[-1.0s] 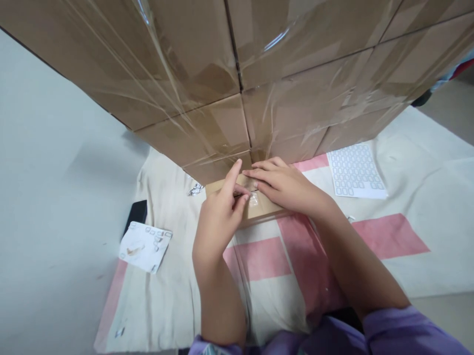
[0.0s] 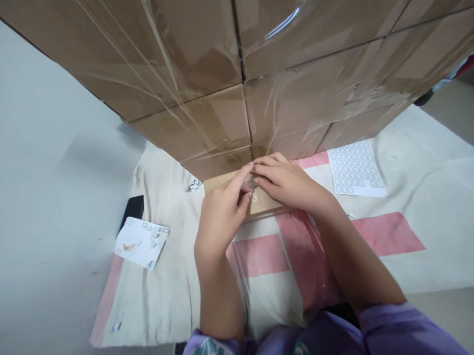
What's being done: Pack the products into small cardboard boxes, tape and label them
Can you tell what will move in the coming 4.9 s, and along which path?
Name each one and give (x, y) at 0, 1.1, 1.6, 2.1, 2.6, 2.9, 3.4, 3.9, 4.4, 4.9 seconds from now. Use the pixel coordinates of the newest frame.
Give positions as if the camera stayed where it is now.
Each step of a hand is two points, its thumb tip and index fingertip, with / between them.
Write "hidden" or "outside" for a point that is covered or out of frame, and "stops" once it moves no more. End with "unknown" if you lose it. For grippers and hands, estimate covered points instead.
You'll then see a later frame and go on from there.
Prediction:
left hand: (246, 194)/(253, 163) (245, 184)/(246, 164) (250, 192)/(256, 173) (249, 195)/(259, 177) (251, 193)/(258, 173) (252, 185)/(248, 168) (246, 178)/(241, 168) (246, 177)/(241, 167) (252, 182)/(244, 167) (250, 180)/(243, 164)
right hand: (257, 178)/(246, 175) (256, 177)/(242, 170) (258, 177)/(243, 169) (258, 177)/(242, 169) (257, 178)/(242, 171) (255, 178)/(242, 169) (252, 180)/(242, 169) (252, 179)/(244, 167) (256, 177)/(244, 166) (309, 165)/(299, 157)

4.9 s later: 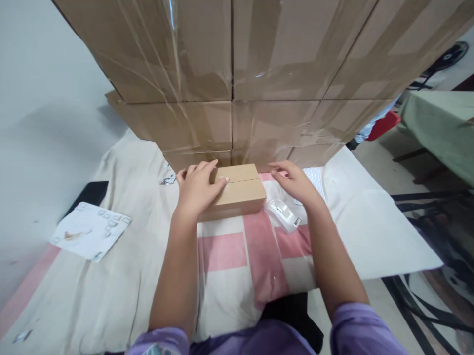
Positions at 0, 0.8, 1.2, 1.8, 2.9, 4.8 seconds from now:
small taped cardboard box: (226, 191) (229, 192) (236, 203) (243, 214) hidden hidden
left hand: (225, 177)/(221, 163) (225, 175)/(224, 170) (219, 182)/(221, 180) (184, 202)/(179, 194) (200, 211)/(198, 201) (128, 171)/(137, 172)
right hand: (273, 173)/(267, 167) (295, 200)/(290, 193) (259, 240)/(267, 167) (269, 256)/(279, 206) unknown

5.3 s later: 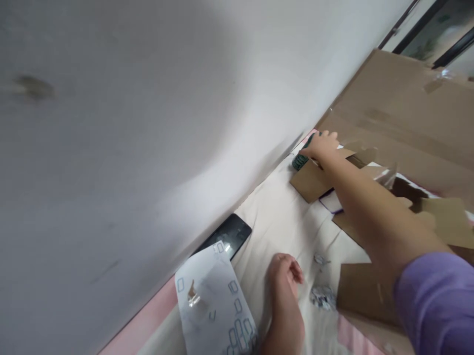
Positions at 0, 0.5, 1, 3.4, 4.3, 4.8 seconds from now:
green canister: (305, 154) (307, 151) (307, 151) (293, 160) (275, 203) (287, 232)
long cardboard box with notched flaps: (327, 192) (327, 192) (327, 192) (327, 192) (327, 192) (337, 217)
left hand: (290, 256)/(289, 262) (302, 261)/(301, 266) (305, 264)/(305, 265) (298, 244)/(299, 244) (275, 233)/(254, 218) (303, 248)/(267, 215)
right hand: (292, 152)/(312, 135) (295, 156)/(308, 134) (298, 161)/(305, 137) (289, 151)/(309, 143) (276, 204)/(281, 169) (337, 285)/(348, 234)

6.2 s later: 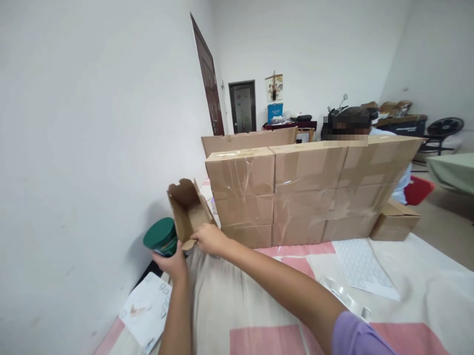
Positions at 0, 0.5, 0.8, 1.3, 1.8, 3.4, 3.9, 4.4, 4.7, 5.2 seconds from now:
green canister: (162, 240) (190, 260) (216, 279) (296, 339) outside outside stops
long cardboard box with notched flaps: (191, 214) (196, 271) outside outside outside outside outside outside outside outside
right hand: (195, 243)/(192, 244) (263, 343)/outside outside (373, 329)/outside (363, 308)/(368, 347) outside outside outside/(336, 319) outside/(336, 303) outside/(331, 336)

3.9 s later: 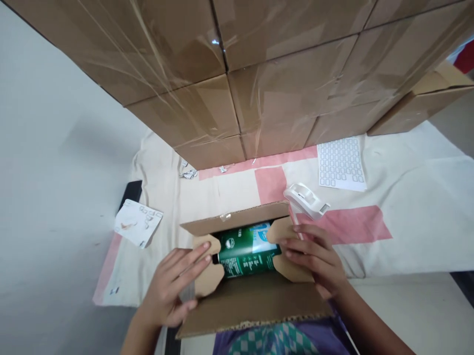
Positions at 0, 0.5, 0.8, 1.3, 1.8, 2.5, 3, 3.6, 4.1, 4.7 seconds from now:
long cardboard box with notched flaps: (248, 271) (247, 256) (246, 261) (247, 256) (247, 245) (241, 235) (235, 221) (223, 211) (223, 210) (219, 210)
left hand: (193, 300)/(209, 259) (196, 266)/(198, 246) (196, 261)/(167, 236) (218, 280)/(221, 255) (235, 270)/(234, 240) (240, 264)/(234, 235) (245, 248)/(246, 224) (237, 237)/(237, 209) (235, 235)/(232, 206) (329, 212)/(309, 184)
right hand: (301, 295)/(284, 256) (296, 263)/(290, 227) (294, 266)/(296, 213) (296, 259)/(279, 243) (287, 251)/(274, 240) (284, 244)/(274, 242) (315, 238)/(304, 225) (328, 193)/(319, 205) (321, 196)/(319, 205) (327, 199)/(323, 208)

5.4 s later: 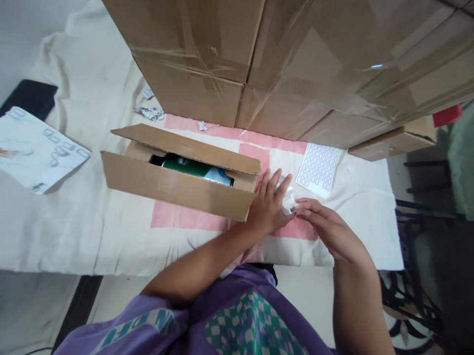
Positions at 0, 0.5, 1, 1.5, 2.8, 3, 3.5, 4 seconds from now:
left hand: (297, 208)/(290, 177) (300, 210)/(291, 177) (299, 209)/(291, 176) (299, 209)/(291, 177) (292, 208)/(291, 179) (291, 211)/(289, 177) (275, 186)/(273, 162) (276, 191)/(276, 177)
right hand: (301, 209)/(295, 208) (296, 211)/(297, 219) (292, 211)/(303, 228) (294, 214)/(299, 229) (289, 221)/(295, 239) (297, 224)/(298, 241) (274, 238)/(297, 226) (256, 232)/(272, 221)

